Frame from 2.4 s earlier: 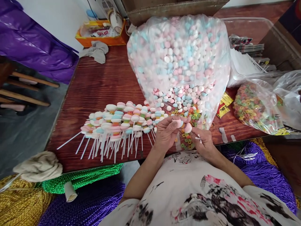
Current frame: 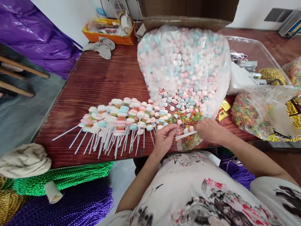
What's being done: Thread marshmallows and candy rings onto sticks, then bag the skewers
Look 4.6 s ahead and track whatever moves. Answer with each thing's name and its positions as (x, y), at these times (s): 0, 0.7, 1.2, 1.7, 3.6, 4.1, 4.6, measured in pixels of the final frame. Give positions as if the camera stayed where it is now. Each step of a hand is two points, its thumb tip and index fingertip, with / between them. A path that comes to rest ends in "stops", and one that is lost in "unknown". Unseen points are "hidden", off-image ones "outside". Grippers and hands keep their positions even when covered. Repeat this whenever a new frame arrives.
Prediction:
marshmallow and candy ring skewer: (187, 130) (193, 131) (193, 132) (192, 132) hidden (284, 100) (263, 107)
few spare white sticks: (186, 135) (204, 135) (203, 137) (192, 146) hidden hidden (282, 120)
plastic bag of candy rings: (256, 114) (256, 114) (256, 114) (256, 114) (254, 108) (254, 111) (250, 114)
left hand: (177, 129)/(179, 127) (181, 126)/(180, 123) (183, 126)/(179, 117) (184, 129)/(182, 120) (242, 123)/(248, 123) (238, 126)/(246, 123) (201, 151)/(201, 151)
right hand: (197, 132)/(198, 135) (201, 135)/(200, 143) (198, 138)/(202, 145) (205, 141)/(196, 137) unknown

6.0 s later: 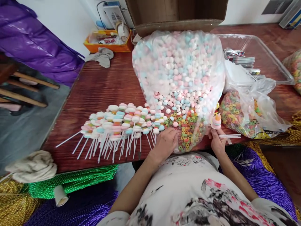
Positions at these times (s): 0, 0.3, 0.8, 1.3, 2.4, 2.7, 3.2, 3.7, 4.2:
marshmallow and candy ring skewer: (216, 122) (217, 121) (214, 121) (213, 122) (180, 129) (180, 128) (175, 126) (171, 125) (170, 126)
few spare white sticks: (230, 136) (230, 134) (228, 133) (227, 134) (196, 140) (194, 139) (192, 137) (189, 134) (194, 134)
white marshmallow: hidden hidden hidden hidden (167, 116) (167, 117) (170, 116) (164, 115) (160, 119)
left hand: (175, 134)/(178, 135) (176, 124)/(177, 122) (176, 111)/(180, 106) (173, 114)/(177, 114) (169, 118)/(164, 111) (168, 119)/(166, 112) (169, 121)/(172, 116) (163, 118)/(168, 110) (159, 123)/(161, 113)
right hand: (212, 129)/(208, 131) (212, 129)/(209, 133) (211, 129)/(210, 134) (210, 130)/(207, 133) (192, 142)/(183, 140) (190, 140)/(182, 139) (182, 140)/(177, 143) (180, 138)/(174, 138) (179, 138)/(175, 138)

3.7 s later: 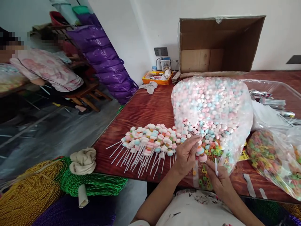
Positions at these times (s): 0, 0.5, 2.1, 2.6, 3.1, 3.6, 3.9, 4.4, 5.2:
marshmallow and candy ring skewer: hidden hidden (242, 156) (236, 156) (234, 157) (235, 157) (242, 157) (209, 157) (203, 155)
few spare white sticks: (216, 166) (222, 168) (259, 167) (245, 163) (241, 164) (242, 164) (256, 171) (223, 177) (220, 167)
left hand: (197, 144)/(203, 139) (193, 148)/(196, 140) (203, 148)/(204, 149) (203, 134)/(205, 134) (204, 125)/(205, 122) (200, 138)/(202, 141) (202, 141)/(205, 143) (205, 151)/(202, 145) (199, 151)/(201, 149)
right hand: (206, 169)/(200, 166) (205, 168)/(200, 167) (242, 161)/(238, 156) (238, 162)/(235, 166) (238, 163)/(232, 162) (238, 163)/(232, 159) (242, 163)/(236, 159) (222, 175)/(212, 160) (210, 168)/(204, 158)

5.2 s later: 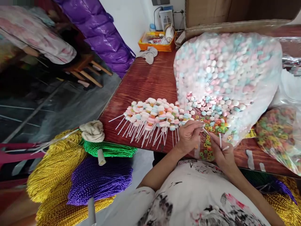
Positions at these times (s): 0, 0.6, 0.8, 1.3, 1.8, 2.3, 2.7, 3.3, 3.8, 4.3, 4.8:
marshmallow and candy ring skewer: (206, 132) (204, 130) (205, 132) (212, 138) (224, 129) (220, 135) (218, 137) (212, 138) (210, 139) stops
few spare white sticks: (222, 144) (218, 133) (217, 135) (225, 145) (241, 141) (233, 145) (231, 148) (221, 154) (224, 159) (222, 158) (219, 161)
left hand: (202, 127)/(205, 126) (198, 130)/(207, 122) (198, 129)/(205, 118) (212, 137)/(217, 129) (205, 132)/(207, 134) (202, 136)/(207, 137) (207, 133)/(211, 128) (207, 136)/(205, 130) (206, 134)/(203, 128) (208, 140)/(209, 137) (206, 134)/(200, 117)
right hand: (212, 144)/(207, 135) (205, 135)/(201, 136) (205, 136)/(200, 138) (212, 145)/(208, 150) (227, 139)/(221, 141) (225, 146)/(218, 145) (224, 149)/(218, 151) (224, 155)/(214, 151) (222, 155)/(212, 153) (223, 156)/(213, 154) (221, 159)/(212, 149)

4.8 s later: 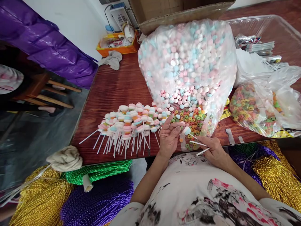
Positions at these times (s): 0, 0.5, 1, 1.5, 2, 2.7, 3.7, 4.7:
marshmallow and candy ring skewer: (189, 132) (187, 133) (193, 130) (207, 123) (203, 123) (195, 127) (184, 128) (214, 116)
few spare white sticks: (201, 148) (206, 142) (202, 135) (218, 129) (211, 127) (202, 135) (195, 135) (225, 120)
left hand: (180, 128)/(173, 113) (180, 130)/(173, 115) (186, 127)/(182, 114) (180, 107)/(182, 108) (179, 103)/(182, 105) (187, 120)/(184, 113) (177, 123)/(176, 118) (186, 122)/(189, 118)
right hand: (203, 145)/(192, 140) (196, 143)/(192, 148) (196, 135)/(197, 143) (209, 129)/(207, 134) (205, 129)/(203, 135) (202, 134)/(198, 139) (186, 133)/(187, 141) (212, 123)/(213, 131)

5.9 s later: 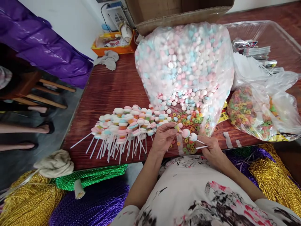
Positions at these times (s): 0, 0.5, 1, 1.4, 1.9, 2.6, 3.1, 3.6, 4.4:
marshmallow and candy ring skewer: (189, 135) (185, 134) (183, 134) (184, 132) (186, 130) (191, 133) (214, 121) (210, 125) (194, 131)
few spare white sticks: (201, 145) (197, 144) (196, 142) (199, 139) (197, 135) (208, 139) (232, 129) (224, 132) (208, 141)
left hand: (177, 131)/(174, 126) (175, 129)/(174, 126) (175, 131)/(176, 127) (177, 132)/(178, 130) (180, 132)/(175, 122) (188, 129)/(189, 127) (188, 114)/(192, 111) (181, 101)/(181, 106) (184, 123)/(183, 117)
right hand: (200, 143)/(190, 142) (198, 143)/(190, 145) (190, 143)/(194, 151) (191, 141)/(193, 149) (191, 138)/(197, 146) (198, 141)/(201, 151) (213, 131)/(210, 134) (211, 133)/(211, 141) (203, 140)/(203, 147)

